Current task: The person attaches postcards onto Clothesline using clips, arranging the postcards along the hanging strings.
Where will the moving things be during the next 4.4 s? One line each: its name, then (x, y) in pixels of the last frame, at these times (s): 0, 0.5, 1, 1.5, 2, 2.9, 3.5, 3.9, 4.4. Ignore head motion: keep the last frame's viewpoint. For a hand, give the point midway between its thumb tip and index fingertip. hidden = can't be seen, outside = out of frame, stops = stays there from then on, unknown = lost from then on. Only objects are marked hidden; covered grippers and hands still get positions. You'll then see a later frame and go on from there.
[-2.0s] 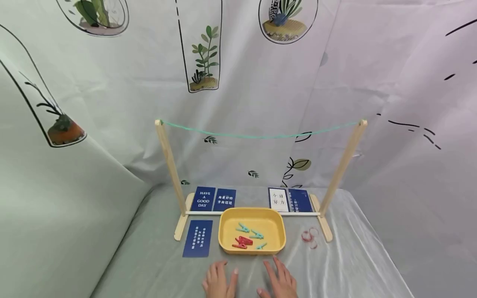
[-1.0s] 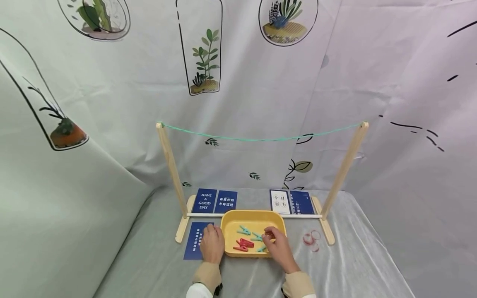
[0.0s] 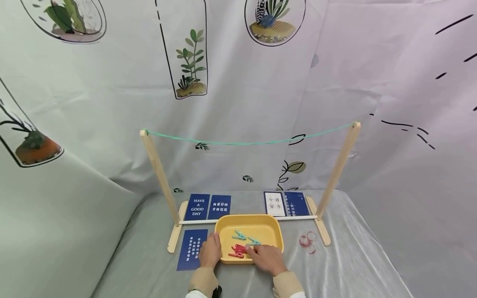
right hand: (249, 257) (250, 257) (252, 256) (254, 243) (256, 240) (258, 245) (258, 250) (261, 251) (263, 251)

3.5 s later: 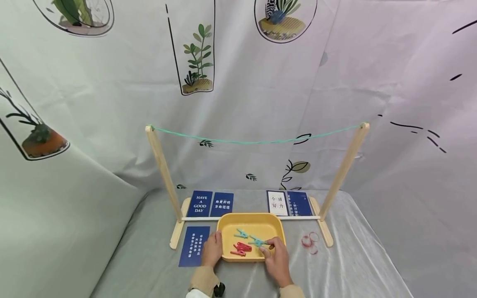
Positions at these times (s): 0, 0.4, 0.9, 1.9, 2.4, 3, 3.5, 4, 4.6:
blue postcard with vertical Chinese text: (194, 246) (194, 246) (194, 246) (197, 242) (197, 229) (187, 170) (182, 160) stops
teal clothes clip: (261, 243) (261, 243) (261, 242) (258, 230) (239, 189) (207, 146) (189, 131) (183, 133) (179, 138)
left hand: (216, 238) (215, 238) (213, 240) (190, 255) (189, 242) (184, 182) (178, 171) (175, 172) (174, 170)
right hand: (261, 249) (264, 251) (266, 250) (261, 236) (244, 194) (210, 147) (188, 127) (179, 127) (172, 133)

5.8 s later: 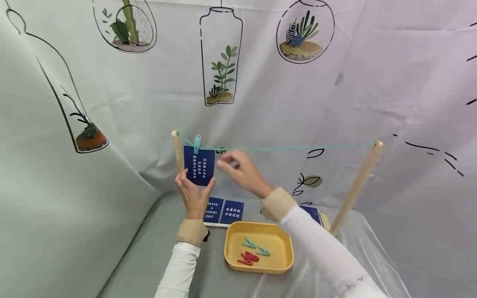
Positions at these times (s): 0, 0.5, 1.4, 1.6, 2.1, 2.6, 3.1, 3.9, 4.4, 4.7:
left hand: (196, 175) (204, 200) (225, 243) stops
right hand: (213, 164) (268, 258) (260, 256) (261, 259) (258, 261) (259, 258) (261, 259) (262, 253) (264, 252) (267, 252)

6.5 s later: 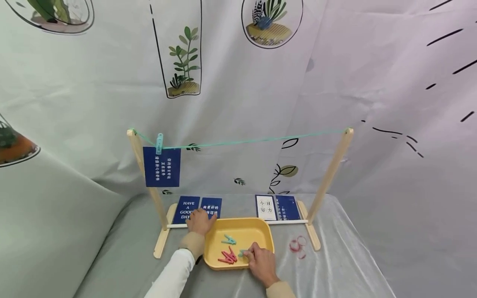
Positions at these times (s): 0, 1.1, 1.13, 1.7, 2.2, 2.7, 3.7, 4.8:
blue postcard with two horizontal lines of Chinese text: (212, 208) (211, 208) (211, 209) (211, 197) (210, 199) (210, 210) (202, 183) (201, 176)
teal clothes clip: (243, 253) (245, 255) (245, 256) (245, 254) (246, 247) (241, 232) (217, 153) (207, 155)
left hand: (204, 217) (201, 213) (202, 213) (203, 205) (204, 212) (203, 223) (198, 198) (199, 194)
right hand: (244, 257) (241, 259) (241, 259) (242, 258) (244, 252) (242, 236) (216, 158) (202, 153)

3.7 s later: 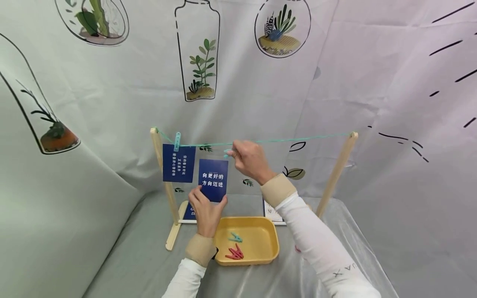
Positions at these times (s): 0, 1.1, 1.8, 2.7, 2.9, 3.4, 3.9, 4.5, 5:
teal clothes clip: (228, 152) (218, 154) (217, 155) (217, 158) (218, 158) stops
left hand: (209, 193) (210, 189) (209, 190) (212, 190) (212, 191) (210, 198) (202, 229) (209, 234) (210, 234)
right hand: (227, 155) (214, 151) (212, 151) (208, 148) (213, 142) (243, 162) (261, 210) (251, 245) (239, 250)

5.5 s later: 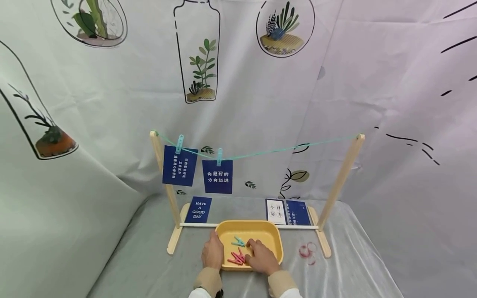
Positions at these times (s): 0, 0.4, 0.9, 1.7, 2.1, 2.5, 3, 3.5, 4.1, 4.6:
teal clothes clip: (238, 243) (240, 246) (242, 248) (248, 248) (251, 248) (251, 240) (256, 235) (258, 240) (258, 244) (259, 245)
left hand: (212, 237) (212, 238) (211, 238) (211, 238) (212, 238) (211, 238) (209, 235) (195, 218) stops
right hand: (242, 256) (243, 258) (240, 256) (246, 262) (246, 251) (250, 244) (259, 240) (262, 249) stops

